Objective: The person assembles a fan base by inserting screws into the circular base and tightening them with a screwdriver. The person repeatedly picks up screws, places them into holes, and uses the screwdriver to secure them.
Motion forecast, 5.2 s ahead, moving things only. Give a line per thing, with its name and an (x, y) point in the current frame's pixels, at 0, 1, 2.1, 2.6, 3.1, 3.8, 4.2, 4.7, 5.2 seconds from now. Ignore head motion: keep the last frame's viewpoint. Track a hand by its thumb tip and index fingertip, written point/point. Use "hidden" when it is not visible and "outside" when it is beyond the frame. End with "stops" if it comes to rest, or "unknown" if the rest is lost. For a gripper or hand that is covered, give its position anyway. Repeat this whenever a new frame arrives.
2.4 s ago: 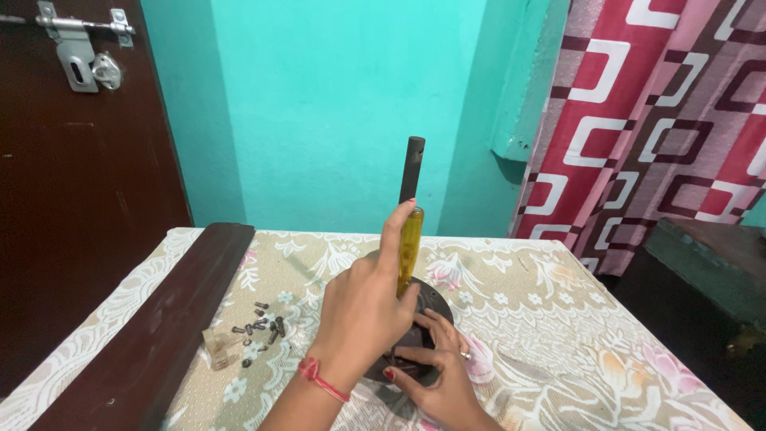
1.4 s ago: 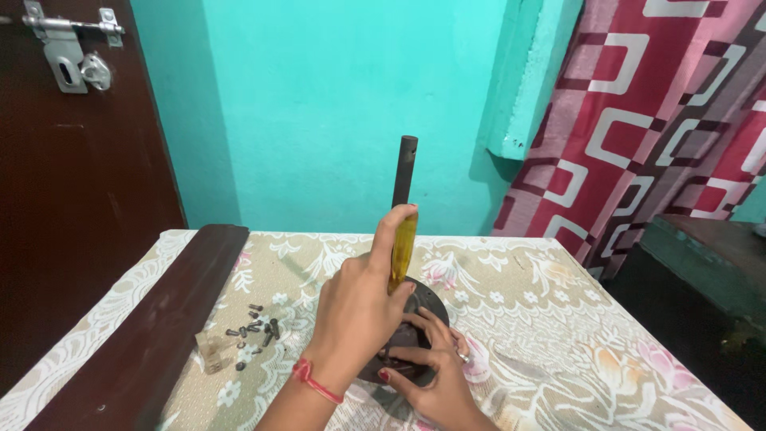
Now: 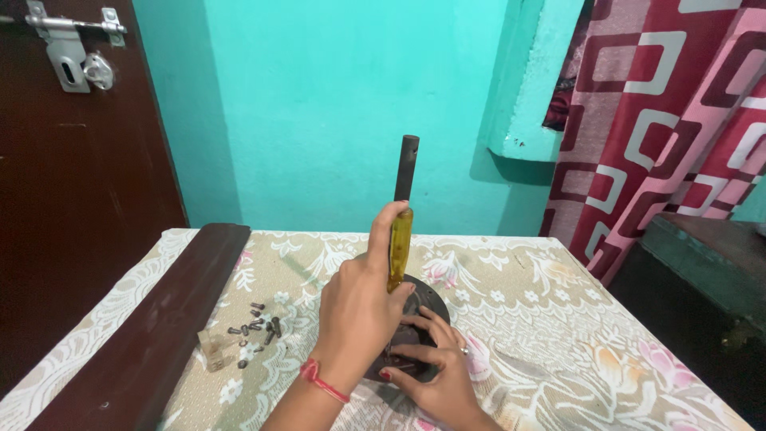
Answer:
yellow-handled screwdriver: (397, 268) (401, 270) (403, 267) (406, 260) (398, 263) (408, 267) (327, 290) (293, 386) (283, 344)
dark round fan base with rod: (397, 312) (397, 312) (397, 312) (397, 312) (397, 312) (397, 312) (397, 312) (375, 304) (379, 308)
left hand: (409, 288)/(395, 200) (422, 295)/(418, 202) (410, 296)/(407, 202) (411, 285)/(401, 199) (412, 288)/(404, 204) (429, 294)/(427, 205) (353, 312)/(347, 230) (312, 352)/(308, 324) (318, 322)/(325, 313)
right hand: (387, 378)/(390, 354) (388, 382)/(389, 352) (387, 381)/(389, 356) (386, 391)/(388, 355) (397, 384)/(393, 357) (399, 384)/(395, 359) (391, 389)/(396, 356) (384, 390)/(385, 360) (379, 388)/(378, 367)

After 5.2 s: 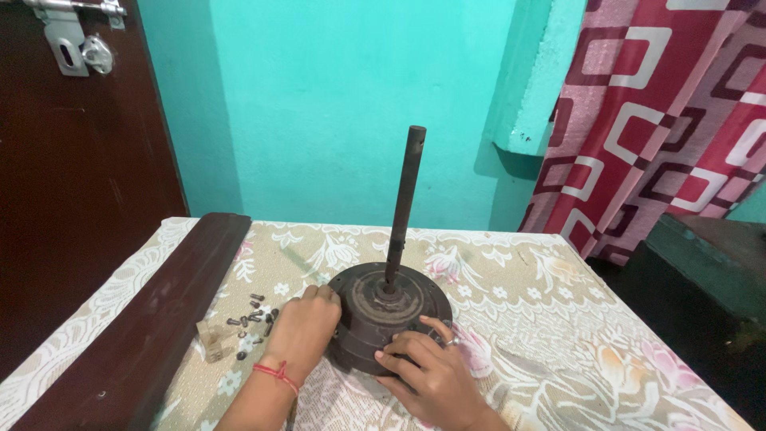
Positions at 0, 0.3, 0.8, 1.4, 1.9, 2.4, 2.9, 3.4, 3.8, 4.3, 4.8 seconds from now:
left hand: (319, 317)/(326, 307) (319, 332)/(325, 315) (340, 365)/(344, 336) (362, 379)/(369, 360) (328, 361)/(335, 335) (338, 362)/(343, 336) (363, 377)/(365, 359) (347, 368)/(350, 338) (371, 376)/(375, 347) (363, 374)/(369, 348) (312, 356)/(301, 337)
right hand: (381, 384)/(381, 363) (399, 381)/(404, 361) (380, 387)/(379, 360) (413, 375)/(421, 357) (395, 380)/(398, 358) (400, 383)/(403, 353) (418, 379)/(430, 351) (411, 383)/(424, 354) (421, 379)/(431, 347) (403, 384)/(419, 356) (414, 367)/(428, 332)

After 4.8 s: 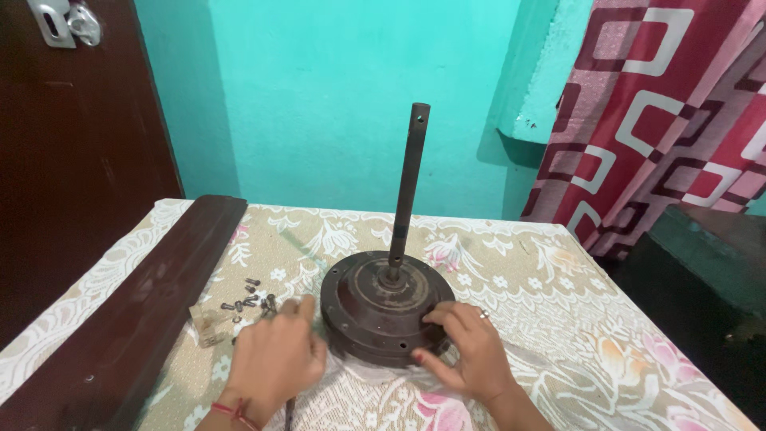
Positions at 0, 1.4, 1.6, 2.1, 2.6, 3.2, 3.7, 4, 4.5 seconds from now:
yellow-handled screwdriver: (291, 383) (544, 255) (500, 265) (509, 259) (447, 252) (396, 244) (313, 243) (278, 333) (286, 366)
dark round fan base with rod: (388, 295) (404, 294) (404, 294) (404, 294) (393, 288) (391, 294) stops
left hand: (312, 342)/(301, 323) (429, 286)/(433, 208) (425, 292)/(432, 214) (432, 248)/(424, 243) (428, 244)/(415, 282) (430, 228)/(424, 256) (371, 223)/(367, 234) (306, 285)/(290, 285) (301, 309)/(296, 306)
right hand: (416, 355)/(431, 321) (403, 372)/(422, 296) (407, 368)/(422, 297) (402, 369)/(407, 312) (402, 363)/(411, 342) (405, 367)/(414, 345) (407, 365)/(408, 339) (406, 368)/(410, 341) (404, 368)/(410, 346)

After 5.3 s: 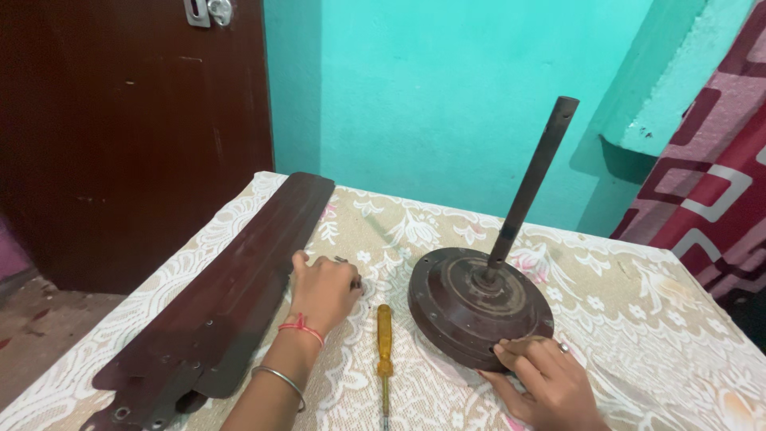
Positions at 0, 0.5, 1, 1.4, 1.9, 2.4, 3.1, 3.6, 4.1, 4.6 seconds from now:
yellow-handled screwdriver: (384, 359) (384, 359) (384, 359) (384, 359) (384, 359) (384, 359) (384, 359) (399, 358) (415, 320) (582, 257)
small dark screw: hidden hidden (504, 338) (472, 306) (499, 345) (499, 345) (502, 345) (495, 344) stops
left hand: (352, 289)/(351, 290) (451, 282)/(455, 268) (501, 340)/(498, 332) (469, 304)/(465, 299) (498, 348)/(494, 342) (492, 352)/(490, 350) (493, 352)/(488, 354) (421, 308)/(396, 315) (414, 308)/(401, 262) (534, 264)/(514, 179)
right hand: (488, 376)/(500, 350) (488, 379)/(505, 352) (511, 350)/(509, 338) (507, 351)/(503, 338) (510, 351)/(502, 335) (508, 351)/(502, 336) (507, 352)/(502, 338) (501, 356)/(497, 342) (497, 355)/(497, 346) (497, 363)/(499, 348)

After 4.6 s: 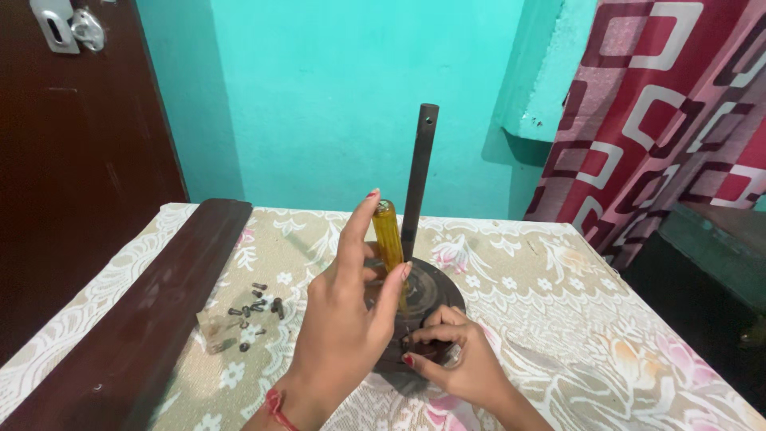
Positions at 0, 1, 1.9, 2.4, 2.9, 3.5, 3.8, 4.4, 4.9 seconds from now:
yellow-handled screwdriver: (394, 261) (445, 247) (455, 243) (452, 243) (451, 250) (453, 249) stops
left hand: (401, 267)/(367, 189) (422, 260)/(410, 179) (442, 259)/(435, 177) (442, 263)/(437, 175) (437, 267)/(424, 170) (436, 270)/(430, 172) (447, 266)/(431, 173) (445, 265)/(435, 174) (438, 270)/(429, 172)

